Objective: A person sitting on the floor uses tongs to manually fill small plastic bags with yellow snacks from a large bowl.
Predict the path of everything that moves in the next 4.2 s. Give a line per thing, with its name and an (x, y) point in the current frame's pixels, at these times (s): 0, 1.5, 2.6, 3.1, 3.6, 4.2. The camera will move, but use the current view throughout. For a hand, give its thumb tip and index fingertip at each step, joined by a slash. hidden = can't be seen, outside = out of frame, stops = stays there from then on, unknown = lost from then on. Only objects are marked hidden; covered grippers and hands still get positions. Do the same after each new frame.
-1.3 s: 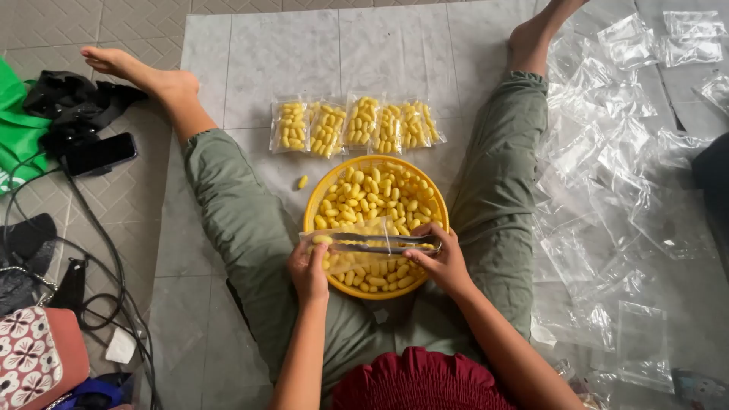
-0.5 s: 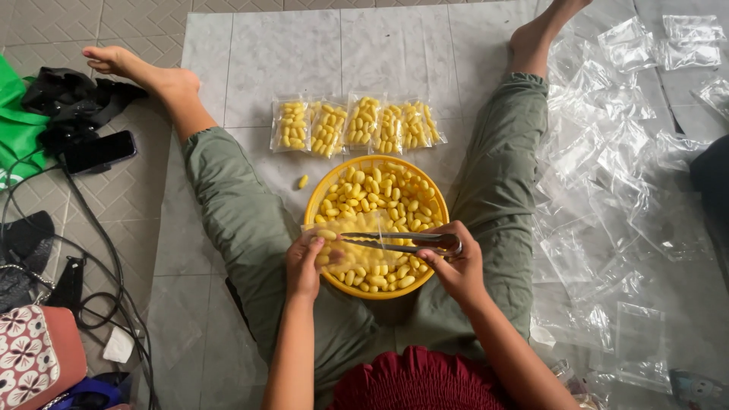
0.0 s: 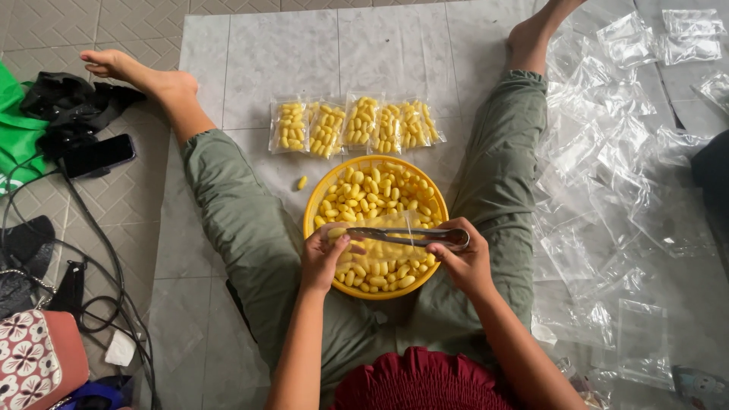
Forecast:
metal tongs: (408, 237) (460, 239) (397, 252) (416, 248) (423, 241) (423, 238)
small clear plastic bag: (370, 237) (350, 222) (372, 246) (382, 242) (387, 235) (386, 229)
left hand: (355, 234)/(351, 225) (321, 222)/(324, 221) (340, 235)/(344, 235) (214, 300)/(211, 312) (126, 89)/(125, 95) (346, 251)/(339, 233)
right hand: (423, 244)/(435, 229) (480, 237)/(487, 240) (406, 247)/(415, 246) (435, 236)/(446, 245) (443, 230)/(453, 240) (454, 224)/(459, 234)

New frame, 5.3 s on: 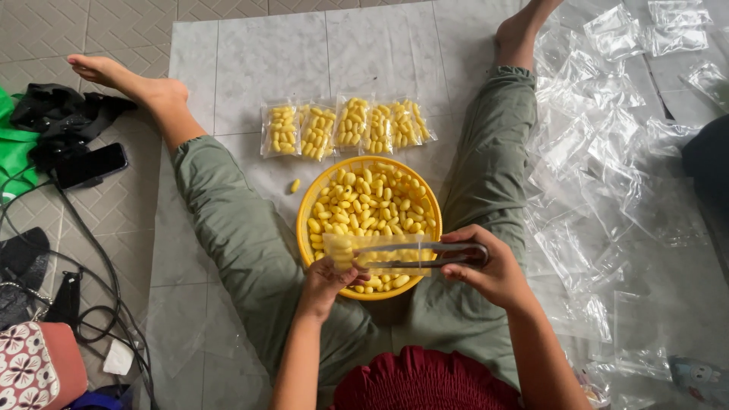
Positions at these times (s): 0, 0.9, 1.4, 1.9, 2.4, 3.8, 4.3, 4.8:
metal tongs: (421, 255) (401, 250) (449, 215) (420, 199) (428, 210) (410, 232) (397, 248) (401, 251)
small clear plastic bag: (378, 254) (362, 245) (305, 220) (321, 217) (326, 218) (352, 232) (348, 246) (348, 247)
left hand: (360, 269)/(357, 261) (344, 255)/(341, 250) (293, 235)/(295, 232) (303, 233)/(303, 227) (314, 230)/(310, 226) (338, 244)/(331, 237) (338, 251)/(336, 240) (334, 251)/(333, 241)
right hand: (440, 268)/(444, 239) (422, 253)/(424, 239) (474, 216)/(469, 218) (426, 208)/(439, 199) (454, 203)/(452, 209) (431, 226)/(433, 223) (413, 254)/(421, 242) (413, 257)/(422, 246)

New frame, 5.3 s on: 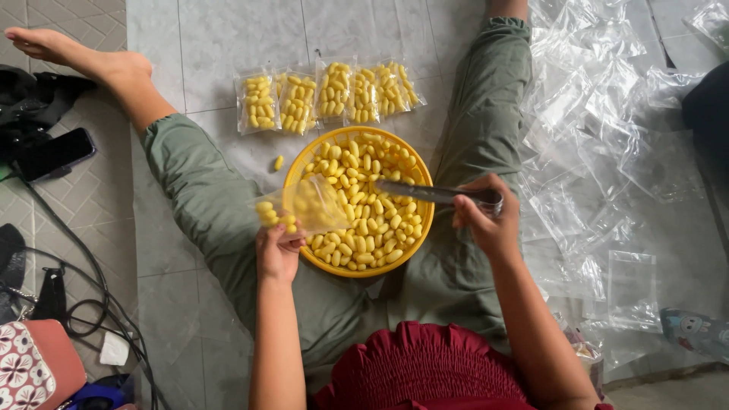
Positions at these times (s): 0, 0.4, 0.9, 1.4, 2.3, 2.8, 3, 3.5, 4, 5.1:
metal tongs: (439, 195) (448, 184) (458, 189) (445, 205) (384, 226) (381, 233) (377, 237) (434, 179) (431, 179) (367, 237)
small clear plastic bag: (301, 210) (308, 208) (310, 208) (313, 207) (331, 226) (332, 232) (327, 236) (315, 220) (318, 219) (315, 225)
left hand: (286, 224)/(288, 218) (292, 221)/(293, 215) (295, 220)/(295, 214) (298, 221)/(297, 214) (319, 236)/(317, 230) (313, 232)/(312, 226) (312, 233)/(312, 226) (297, 223)/(298, 217) stops
right hand: (454, 197)/(461, 190) (444, 195)/(465, 185) (461, 195)/(479, 187) (460, 203)/(467, 199) (399, 234)/(406, 223) (395, 242)/(405, 228) (392, 246)/(403, 233) (445, 182)/(456, 179) (447, 177)/(454, 178) (381, 257)/(387, 234)

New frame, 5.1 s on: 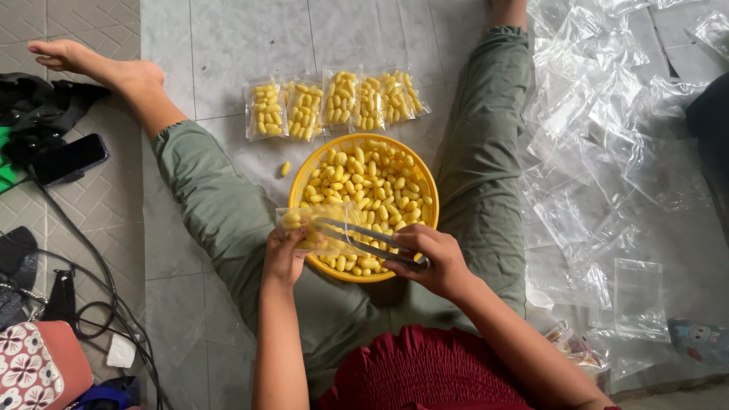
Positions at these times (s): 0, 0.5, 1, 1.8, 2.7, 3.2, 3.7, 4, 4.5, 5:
metal tongs: (370, 241) (368, 246) (372, 243) (406, 232) (421, 219) (447, 210) (411, 243) (398, 249) (390, 241) (381, 245)
small clear plastic bag: (319, 230) (318, 230) (326, 240) (320, 234) (322, 228) (325, 231) (328, 241) (331, 245) (326, 235) (325, 239)
left hand: (305, 227)/(306, 223) (301, 227)/(305, 225) (320, 235)/(318, 227) (309, 226)/(312, 229) (306, 221)/(312, 226) (313, 226)/(314, 228) (317, 231)/(316, 231) (322, 235)/(319, 232) (316, 228)/(316, 229) (315, 228)/(313, 229)
right hand: (384, 261)/(390, 238) (388, 267)/(388, 246) (389, 261)/(394, 236) (416, 245)/(424, 218) (442, 218)/(447, 213) (466, 206)/(470, 209) (424, 249)/(434, 234) (411, 258)/(420, 243) (403, 253)/(413, 239) (393, 253)/(403, 243)

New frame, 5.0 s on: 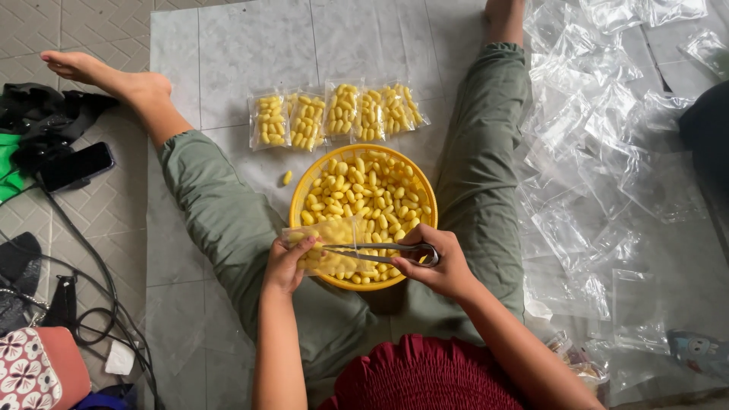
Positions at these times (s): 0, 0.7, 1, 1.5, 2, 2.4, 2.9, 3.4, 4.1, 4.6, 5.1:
metal tongs: (380, 252) (398, 238) (427, 198) (412, 197) (412, 198) (451, 217) (434, 235) (398, 252) (443, 210) (423, 216) (420, 217)
small clear plastic bag: (326, 246) (324, 239) (318, 227) (319, 228) (318, 227) (321, 233) (332, 249) (328, 255) (324, 238) stops
left hand: (316, 234)/(314, 235) (315, 233)/(312, 232) (301, 227)/(304, 226) (302, 227)/(305, 224) (302, 227)/(305, 224) (307, 231)/(309, 230) (327, 249)/(323, 239) (329, 255)/(325, 242) (307, 241)/(308, 233) stops
right hand: (392, 260)/(402, 250) (409, 244)/(419, 232) (432, 204)/(445, 198) (415, 206)/(429, 201) (415, 207)/(431, 203) (472, 210)/(479, 212) (445, 228)/(453, 228) (410, 249)/(420, 238) (441, 217)/(460, 209) (419, 225)/(440, 223) (415, 225)/(435, 226)

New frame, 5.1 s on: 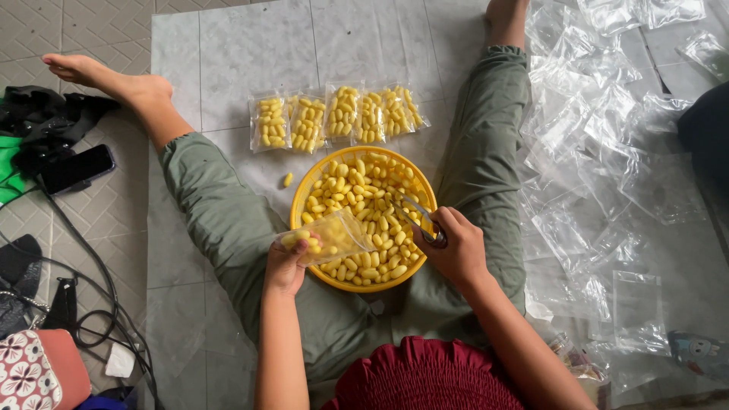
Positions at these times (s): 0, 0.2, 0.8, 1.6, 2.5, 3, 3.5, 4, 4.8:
metal tongs: (419, 219) (423, 218) (435, 221) (396, 244) (390, 248) (394, 240) (390, 247) (436, 214) (438, 214)
left hand: (306, 240)/(307, 233) (307, 239)/(307, 233) (307, 241)/(307, 236) (320, 247)/(316, 243) (320, 248)/(318, 241) (320, 245)/(317, 234) (319, 246)/(316, 237) (303, 231)/(302, 227) (301, 231)/(301, 226)
right hand: (415, 227)/(434, 228) (416, 226)/(436, 226) (464, 212)/(466, 217) (410, 253)/(415, 236) (404, 254)/(412, 243) (409, 249)/(417, 236) (404, 251)/(413, 240) (447, 219)/(457, 209) (445, 210)/(458, 210)

